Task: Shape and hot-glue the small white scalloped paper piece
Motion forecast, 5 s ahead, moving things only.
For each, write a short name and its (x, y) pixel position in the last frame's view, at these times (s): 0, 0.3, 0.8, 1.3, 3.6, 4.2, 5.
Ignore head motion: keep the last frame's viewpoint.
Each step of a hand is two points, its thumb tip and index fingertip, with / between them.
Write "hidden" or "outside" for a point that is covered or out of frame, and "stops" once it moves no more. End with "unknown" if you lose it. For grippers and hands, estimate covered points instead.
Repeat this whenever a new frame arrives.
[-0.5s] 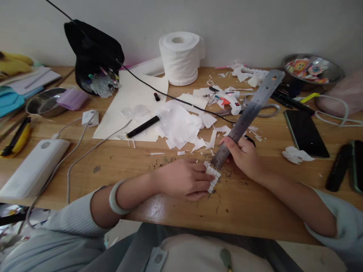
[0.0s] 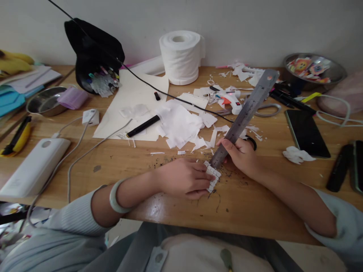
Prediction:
steel ruler: (244, 117) (245, 117) (245, 121) (255, 123) (253, 124) stops

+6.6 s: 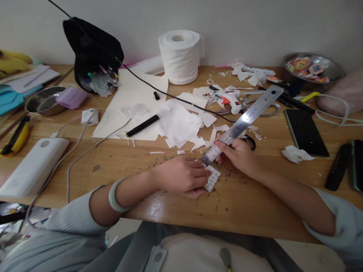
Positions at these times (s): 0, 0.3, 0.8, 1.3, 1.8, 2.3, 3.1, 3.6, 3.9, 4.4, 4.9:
steel ruler: (242, 125) (244, 122) (245, 121) (242, 131) (268, 127) (269, 127) (272, 129) stops
small white scalloped paper piece: (212, 178) (211, 178) (212, 177) (213, 176) (212, 171) (212, 166) (203, 147) stops
white hot glue gun: (229, 99) (229, 99) (229, 99) (229, 99) (229, 99) (234, 108) (246, 130) (240, 129) (241, 129) (239, 131) (245, 125)
left hand: (209, 192)/(204, 184) (209, 192)/(203, 184) (208, 192)/(203, 185) (210, 198)/(208, 184) (209, 189)/(210, 185) (209, 183)/(208, 178) (194, 152)/(202, 155) (195, 154)/(200, 155) (196, 155)/(201, 156) (196, 155)/(201, 157) (198, 157)/(203, 157)
right hand: (216, 143)/(215, 147) (214, 143)/(216, 151) (217, 141)/(217, 147) (241, 131)/(242, 147) (264, 133)/(271, 132) unknown

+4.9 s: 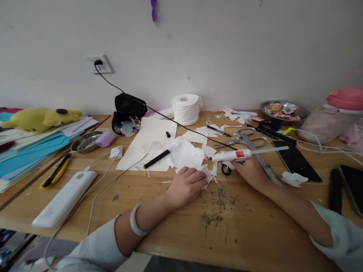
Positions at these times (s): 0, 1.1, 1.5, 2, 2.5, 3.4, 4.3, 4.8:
steel ruler: (259, 157) (260, 159) (265, 149) (256, 155) (248, 158) stops
small white scalloped paper piece: (208, 175) (219, 204) (220, 208) stops
white hot glue gun: (234, 156) (223, 140) stops
left hand: (203, 183)/(207, 183) (212, 214)/(217, 211) (213, 218)/(215, 216) (210, 214)/(214, 214) stops
right hand: (231, 159)/(232, 158) (254, 162)/(267, 169) (257, 148)/(265, 156) (240, 163)/(236, 171) (234, 166)/(231, 174) (236, 164)/(233, 173) (234, 166)/(230, 173) (233, 170)/(229, 175)

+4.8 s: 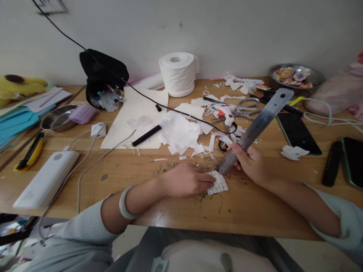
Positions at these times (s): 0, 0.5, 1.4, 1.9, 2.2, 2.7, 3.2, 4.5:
steel ruler: (254, 130) (260, 131) (270, 137) (274, 144) (277, 139) (259, 169) (230, 185) (228, 187)
small white scalloped paper piece: (217, 183) (218, 183) (218, 183) (216, 182) (215, 181) (210, 179) (207, 172) (206, 178)
left hand: (207, 187)/(211, 187) (212, 192)/(215, 188) (215, 203)/(217, 189) unknown
right hand: (232, 145)/(227, 151) (233, 149)/(227, 153) (231, 149)/(228, 153) (229, 150)/(226, 152) (230, 148)/(227, 151) (227, 159)/(220, 154) (225, 158)/(215, 156) (213, 170)/(214, 174)

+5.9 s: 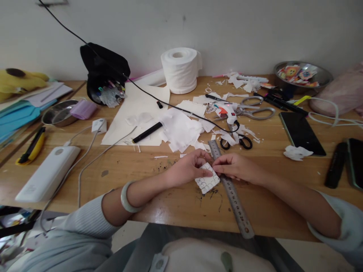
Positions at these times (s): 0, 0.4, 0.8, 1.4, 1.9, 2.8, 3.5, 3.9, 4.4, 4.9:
small white scalloped paper piece: (208, 178) (207, 179) (207, 177) (205, 175) (206, 176) (206, 175) (207, 170) (209, 165) (208, 165) (204, 164)
white hot glue gun: (227, 110) (227, 110) (227, 110) (227, 110) (227, 110) (227, 110) (227, 110) (229, 106) (234, 105) (247, 128)
left hand: (216, 175)/(210, 162) (215, 176)/(211, 162) (216, 172)/(211, 162) (214, 172)/(210, 163) (213, 172)/(212, 164) (212, 173)/(211, 166) (211, 164)/(207, 162) (212, 162)/(203, 165) (210, 158)/(204, 164) (209, 157)/(202, 162)
right hand: (211, 169)/(212, 173) (211, 171)/(212, 173) (213, 173)/(215, 174) (212, 171)/(212, 174) (212, 172)/(213, 173) (212, 171)/(213, 174) (227, 144)/(226, 148) (227, 112)/(236, 116) (232, 106)/(230, 111) (240, 139)/(248, 136)

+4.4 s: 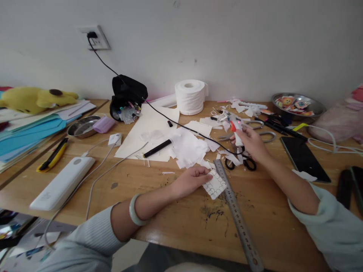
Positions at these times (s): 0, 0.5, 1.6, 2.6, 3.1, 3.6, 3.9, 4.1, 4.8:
white hot glue gun: (237, 129) (249, 151) (240, 154) stops
right hand: (236, 130)/(233, 134) (243, 160)/(251, 158) (238, 162)/(242, 159) (240, 162)/(244, 161) stops

